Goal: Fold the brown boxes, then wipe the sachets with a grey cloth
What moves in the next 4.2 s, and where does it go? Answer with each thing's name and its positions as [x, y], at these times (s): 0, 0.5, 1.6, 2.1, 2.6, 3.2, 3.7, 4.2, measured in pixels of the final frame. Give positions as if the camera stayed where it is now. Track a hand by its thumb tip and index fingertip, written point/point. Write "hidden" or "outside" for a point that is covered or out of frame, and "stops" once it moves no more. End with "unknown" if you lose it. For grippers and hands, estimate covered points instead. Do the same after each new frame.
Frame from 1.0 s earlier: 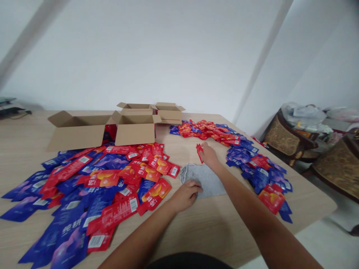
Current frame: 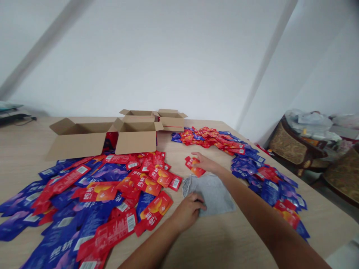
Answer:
red sachet with orange fruit print: [195, 166] [153, 184] stops
blue sachet with purple print: hidden [240, 169] [215, 169] [213, 178] [196, 183] [203, 182] [194, 173] [196, 171]
left hand: [196, 211]/[209, 212] [195, 209]/[209, 209] [197, 201]/[197, 187] [198, 204]/[195, 188] [200, 203]/[195, 187] [197, 205]/[204, 195] [194, 204]/[205, 204] [192, 205]/[204, 203]
right hand: [194, 163]/[192, 152] [246, 178]/[235, 167] [217, 173]/[213, 171] [213, 189]/[208, 181] [198, 186]/[195, 177] [204, 187]/[201, 172] [198, 184]/[192, 178] [202, 169]/[203, 157]

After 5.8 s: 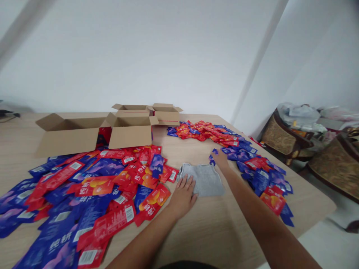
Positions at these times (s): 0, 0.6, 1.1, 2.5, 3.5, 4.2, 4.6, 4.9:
blue sachet with purple print: [214, 157] [198, 157] [201, 168] [204, 192] [190, 165] [194, 160] [132, 164] [132, 164]
left hand: [197, 195]/[197, 182] [196, 193]/[193, 179] [194, 192]/[189, 179] [194, 193]/[190, 179] [195, 194]/[193, 181] stops
right hand: [211, 152]/[213, 149] [202, 170]/[198, 158] [205, 175]/[203, 168] [207, 190]/[203, 188] [199, 167]/[196, 163] [193, 164]/[193, 154] [201, 148]/[201, 141] [228, 154]/[224, 149]

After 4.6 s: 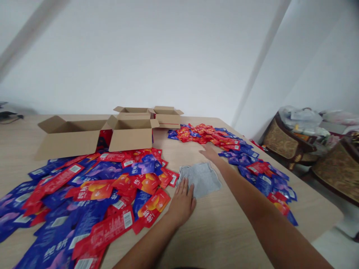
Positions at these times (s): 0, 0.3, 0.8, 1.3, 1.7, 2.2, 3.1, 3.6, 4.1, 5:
blue sachet with purple print: [227, 155] [225, 154] [208, 163] [209, 177] [196, 183] [205, 179] [193, 163] [189, 168] [177, 155] [144, 177]
blue sachet with purple print: hidden hidden hidden hidden hidden hidden [233, 160] [233, 160] [233, 160] [218, 157]
left hand: [195, 199]/[193, 186] [193, 200]/[193, 186] [195, 199]/[191, 183] [196, 200]/[191, 185] [196, 200]/[191, 184] [196, 200]/[192, 184] [195, 201]/[196, 191] [195, 202]/[198, 192] [195, 202]/[197, 192] [196, 200]/[193, 185]
right hand: [201, 151]/[201, 145] [229, 158]/[224, 153] [210, 156]/[206, 153] [210, 169]/[210, 162] [196, 168]/[197, 163] [204, 172]/[205, 161] [200, 163]/[196, 155] [195, 176]/[190, 170] [176, 152]/[175, 149] [219, 160]/[218, 156]

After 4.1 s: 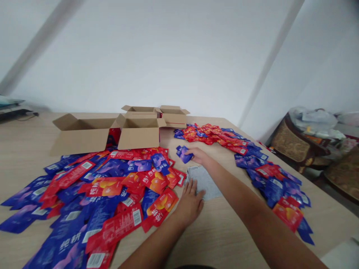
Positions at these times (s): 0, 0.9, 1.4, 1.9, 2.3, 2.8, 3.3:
blue sachet with purple print: [185, 154] [152, 175] stops
blue sachet with purple print: [242, 161] [227, 158] [208, 173] [203, 175] [211, 164] [198, 162] [207, 164]
left hand: [203, 202]/[205, 192] [204, 201]/[201, 185] [205, 202]/[199, 185] unknown
right hand: [183, 151]/[183, 148] [227, 160]/[226, 156] [208, 175]/[213, 169] [204, 175]/[208, 170] [212, 169]/[215, 163] [198, 169]/[196, 164] [208, 168]/[212, 165]

